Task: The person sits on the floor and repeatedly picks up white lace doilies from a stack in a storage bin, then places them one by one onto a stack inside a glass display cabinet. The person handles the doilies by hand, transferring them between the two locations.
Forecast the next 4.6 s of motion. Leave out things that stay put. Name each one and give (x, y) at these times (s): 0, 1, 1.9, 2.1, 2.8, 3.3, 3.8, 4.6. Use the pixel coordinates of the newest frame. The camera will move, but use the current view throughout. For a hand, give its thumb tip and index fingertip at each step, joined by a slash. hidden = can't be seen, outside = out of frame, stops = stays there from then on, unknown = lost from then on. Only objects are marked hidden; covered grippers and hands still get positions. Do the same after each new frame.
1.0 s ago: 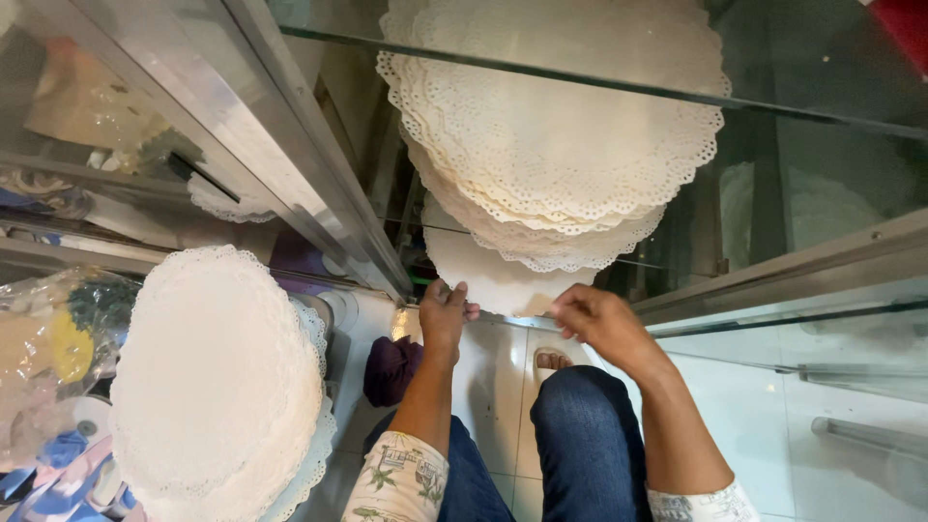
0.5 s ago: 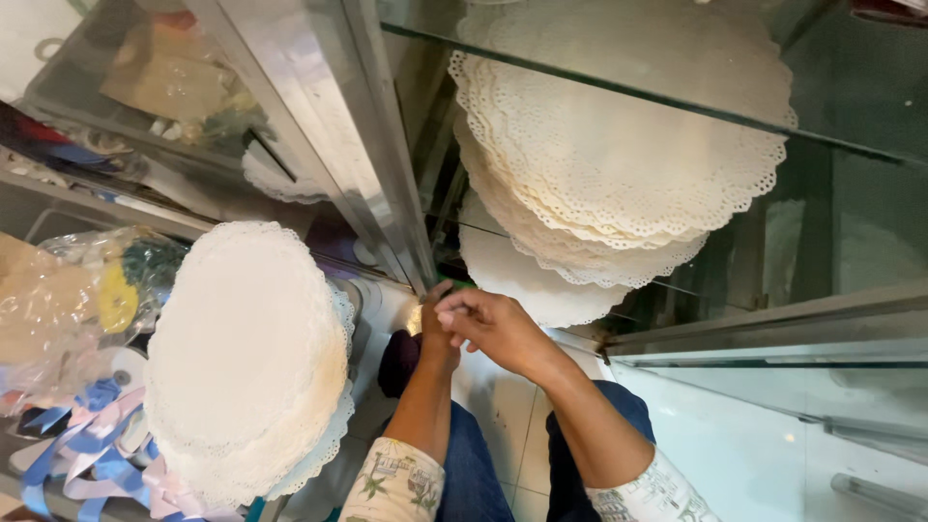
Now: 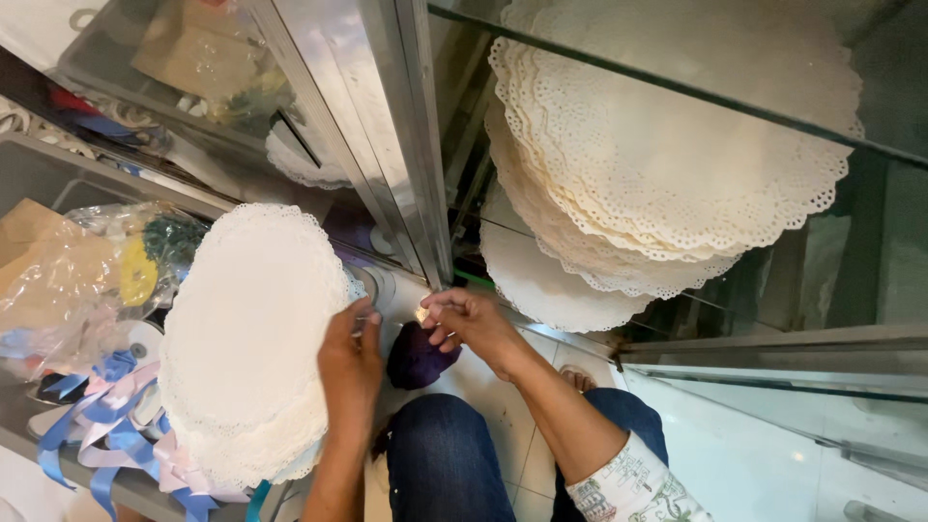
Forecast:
round white lace doily: hidden hidden hidden hidden hidden (268, 333) (265, 350) (340, 384)
left hand: (373, 318)/(368, 301) (342, 323)/(313, 303) (325, 312)/(317, 315) (334, 325)/(316, 311) (327, 326)/(316, 319) (303, 330)/(305, 326) (327, 399)/(330, 397) (318, 454)/(308, 461)
right hand: (432, 308)/(424, 303) (409, 329)/(404, 325) (407, 327)/(401, 322) (406, 328)/(402, 323) (402, 332)/(397, 326) (386, 331)/(378, 331) (341, 332)/(343, 330) (423, 381)/(419, 351)

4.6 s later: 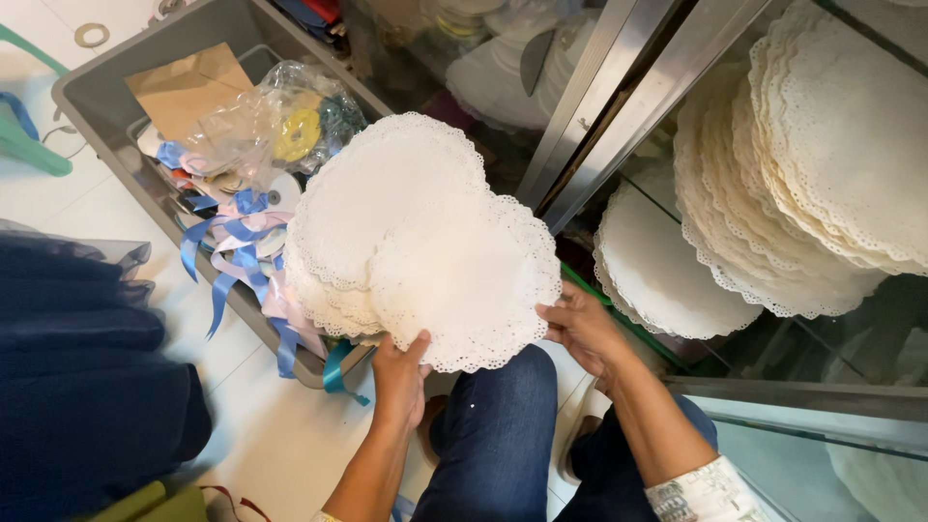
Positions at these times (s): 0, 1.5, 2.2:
round white lace doily: (464, 283) (657, 280) (677, 257)
left hand: (426, 331)/(413, 335) (593, 284)/(572, 266) (615, 291)/(613, 264)
right hand: (534, 308)/(534, 285) (710, 336)/(710, 329) (725, 314)/(733, 311)

